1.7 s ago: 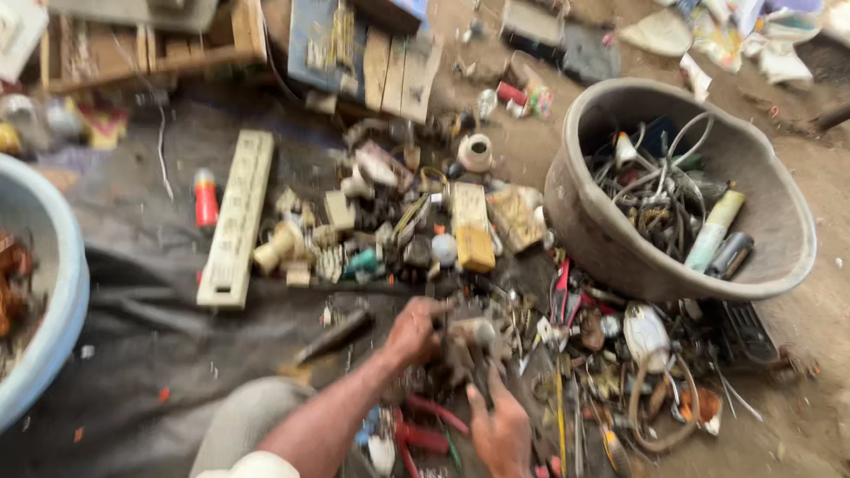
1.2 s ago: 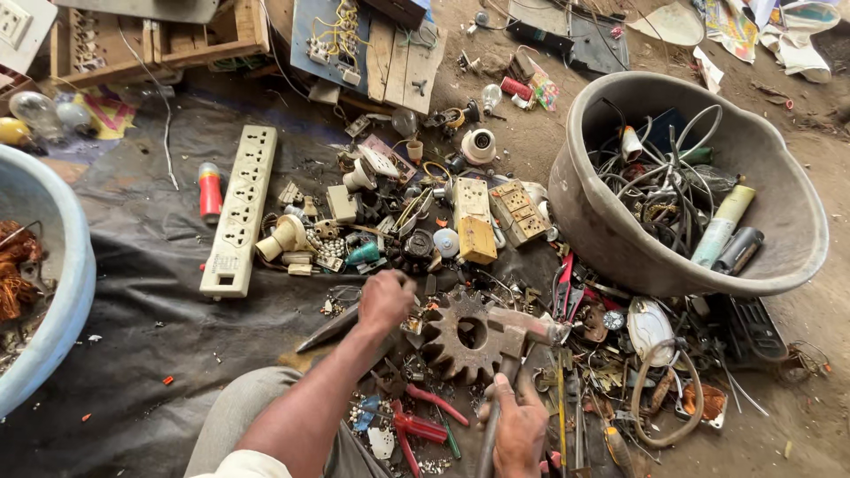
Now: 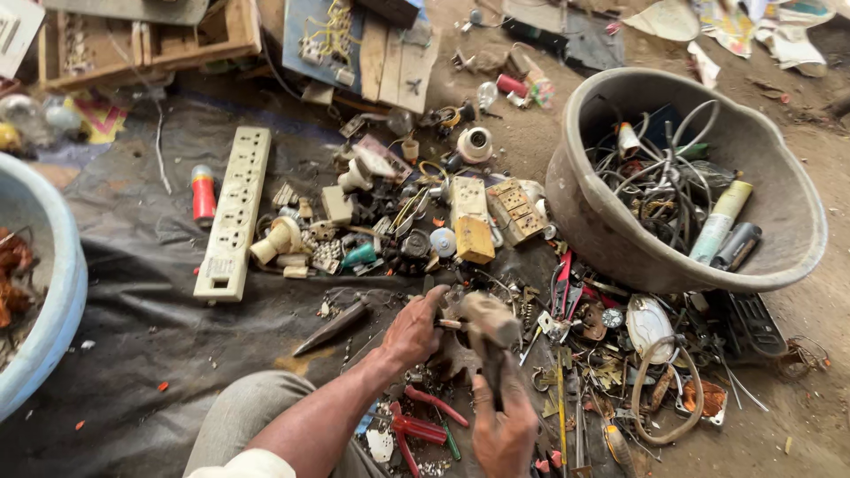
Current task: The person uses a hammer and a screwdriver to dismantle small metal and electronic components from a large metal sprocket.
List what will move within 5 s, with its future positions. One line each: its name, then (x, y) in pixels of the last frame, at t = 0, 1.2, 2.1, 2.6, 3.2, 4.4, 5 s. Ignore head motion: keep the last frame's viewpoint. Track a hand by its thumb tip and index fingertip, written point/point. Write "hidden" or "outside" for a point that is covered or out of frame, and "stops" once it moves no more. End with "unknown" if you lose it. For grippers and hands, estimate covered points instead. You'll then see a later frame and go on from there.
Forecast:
hammer with dark handle: (494, 358) (492, 346) (463, 383) (441, 391) stops
small metal component with copper coil: (452, 324) (451, 317) (456, 298) (458, 288) (468, 301) (473, 350) (473, 345)
left hand: (428, 324)/(443, 287) (430, 326)/(446, 282) (427, 292)/(424, 287) (430, 283)/(426, 278) (463, 288)/(461, 305) (463, 330)/(469, 345) (466, 328)/(470, 343)
right hand: (480, 379)/(501, 350) (491, 369)/(510, 341) (453, 407)/(458, 401) (475, 296)/(482, 289) (460, 301)/(472, 273) (470, 363)/(483, 341) (472, 356)/(484, 347)

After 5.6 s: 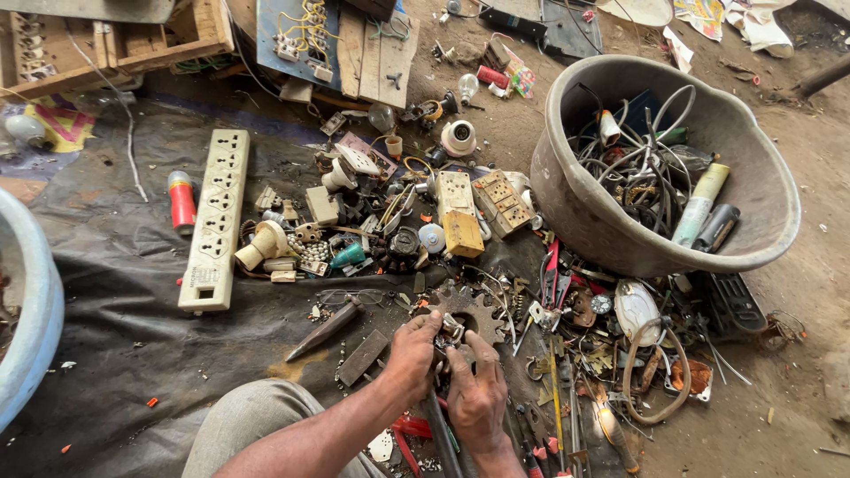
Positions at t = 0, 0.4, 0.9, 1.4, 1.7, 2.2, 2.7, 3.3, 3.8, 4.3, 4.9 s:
small metal component with copper coil: (450, 331) (448, 324) (461, 344) (468, 341) (467, 341) (475, 345) (487, 350) (440, 349) (434, 340) (450, 343) (473, 358)
small square metal bracket: hidden hidden hidden hidden hidden hidden (451, 347) (470, 328) (478, 339) (482, 371) (487, 415)
left hand: (435, 310)/(446, 326) (430, 304)/(442, 314) (461, 326)/(450, 330) (462, 329)/(464, 331) (461, 326)/(462, 322) (464, 325)/(470, 339) (448, 306)/(467, 335) (450, 303)/(469, 325) (437, 295)/(459, 319) (418, 283)/(474, 306) (468, 354)/(477, 349)
right hand: (454, 359)/(449, 347) (456, 362)/(454, 346) (460, 357)/(457, 358) (482, 351)/(477, 349) (478, 347)/(478, 336) (490, 345)/(480, 334) (502, 341)/(501, 330) (484, 345)/(473, 342) (494, 342)/(484, 334) (457, 352)/(453, 336) (481, 370)/(474, 359)

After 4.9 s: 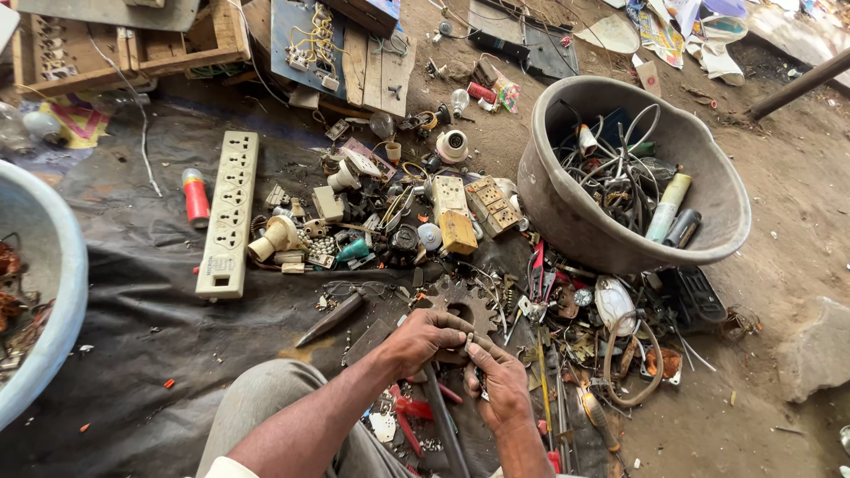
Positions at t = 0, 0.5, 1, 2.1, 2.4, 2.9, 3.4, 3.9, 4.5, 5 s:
small metal component with copper coil: (467, 339) (471, 361) (475, 383) (473, 385) (472, 384) (463, 366) (455, 357) (462, 354) (459, 355) hidden
small square metal bracket: (481, 388) hidden hidden hidden hidden hidden (465, 402) (472, 396) (470, 391) hidden
left hand: (463, 333)/(471, 330) (464, 358)/(468, 356) (473, 374)/(477, 377) (467, 378)/(477, 378) (466, 379)/(475, 379) (451, 375)/(462, 368) (453, 356)/(455, 356) (447, 353)/(453, 349) (454, 353)/(458, 351) (448, 345)/(448, 331)
right hand: (475, 347)/(468, 339) (469, 370)/(467, 360) (478, 390)/(471, 383) (475, 395)/(481, 388) (475, 393)/(475, 385) (463, 376)/(466, 361) (463, 364)/(460, 349) (477, 357)/(472, 344) (468, 357)/(462, 347) (499, 327)/(494, 309)

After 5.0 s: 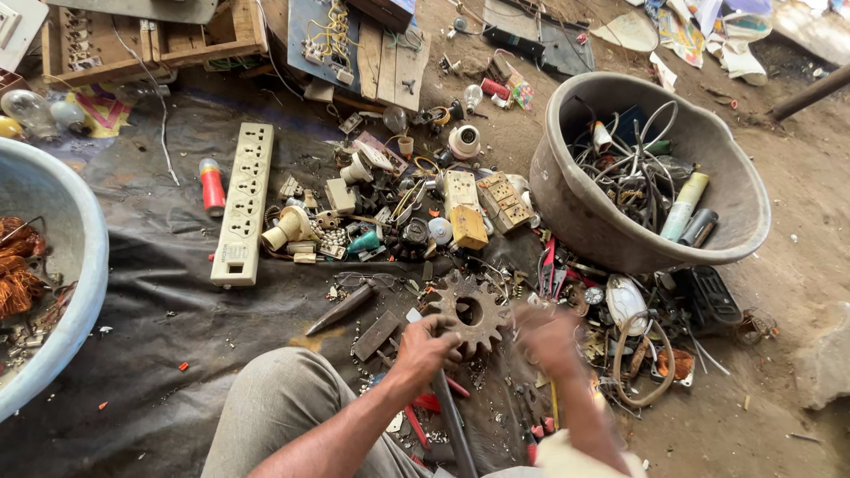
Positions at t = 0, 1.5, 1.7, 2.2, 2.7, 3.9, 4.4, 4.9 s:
small metal component with copper coil: hidden (450, 330) (453, 335) (458, 336) (468, 336) (474, 344) (457, 335) (469, 335)
left hand: (455, 337)/(456, 323) (446, 319)/(445, 332) (454, 322)/(444, 324) (445, 320)/(454, 327) (457, 335)/(456, 336) (459, 340)/(459, 340) (446, 329)/(448, 327) (458, 328)/(462, 325)
right hand: (508, 320)/(503, 302) (452, 355)/(450, 337) (454, 351)/(455, 341) (458, 347)/(460, 331) (489, 334)/(465, 332) (475, 348)/(481, 330) (428, 378)/(450, 355) (468, 342)/(468, 325)

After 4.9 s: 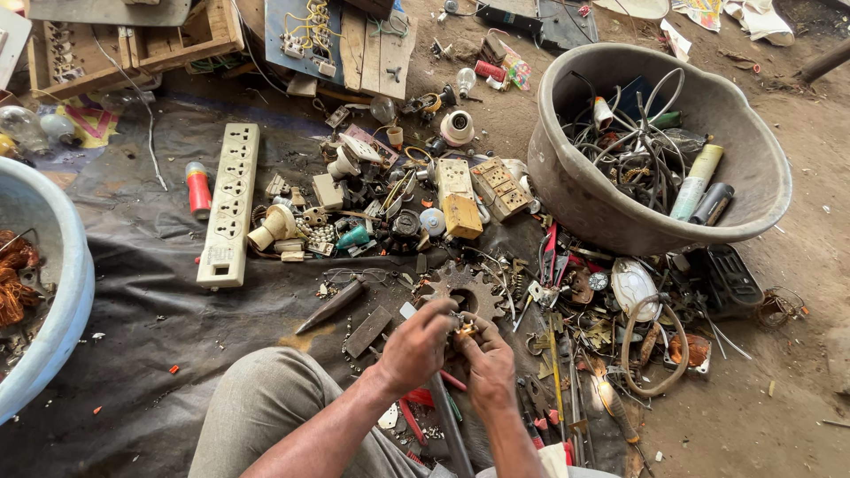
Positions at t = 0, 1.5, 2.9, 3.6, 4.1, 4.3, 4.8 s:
hammer with dark handle: (438, 392) (474, 335) (482, 324) (514, 316) (478, 338) (466, 370) (417, 402)
small metal component with copper coil: (464, 328) (436, 307) (442, 307) (418, 293) (425, 297) (422, 285) (440, 313)
left hand: (450, 322)/(453, 319) (422, 308)/(429, 287) (427, 316)/(428, 311) (416, 291)/(413, 284) (420, 280)/(429, 276) (414, 274)/(421, 259) (443, 294)/(451, 278)
right hand: (463, 335)/(464, 318) (469, 347)/(483, 338) (476, 341)/(487, 330) (519, 334)/(510, 328) (477, 346)/(468, 348) (454, 387)/(461, 383) (453, 340)/(448, 333)

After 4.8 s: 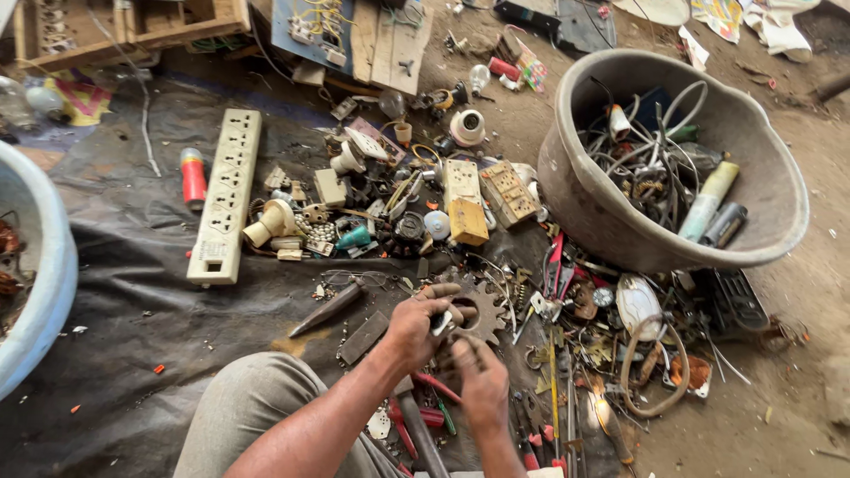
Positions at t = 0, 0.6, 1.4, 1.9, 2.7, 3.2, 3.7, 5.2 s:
small metal component with copper coil: (444, 323) (456, 332) (419, 311) (420, 301) (431, 316) (437, 320) (432, 320) (434, 308)
small thin screwdriver: hidden hidden hidden hidden (453, 348) (453, 347) (448, 355) (526, 351)
left hand: (448, 304)/(457, 287) (455, 298)/(460, 313) (393, 264)/(435, 276) (391, 250)/(427, 268) (432, 297)/(442, 275) (439, 298)/(450, 283) (426, 301)/(434, 285) (430, 293)/(437, 296)
right hand: (455, 353)/(450, 344) (456, 344)/(455, 335) (477, 346)/(474, 328) (517, 377)/(506, 381) (457, 363)/(461, 339) (451, 361)/(454, 335) (445, 356)/(434, 347) (517, 338)/(506, 338)

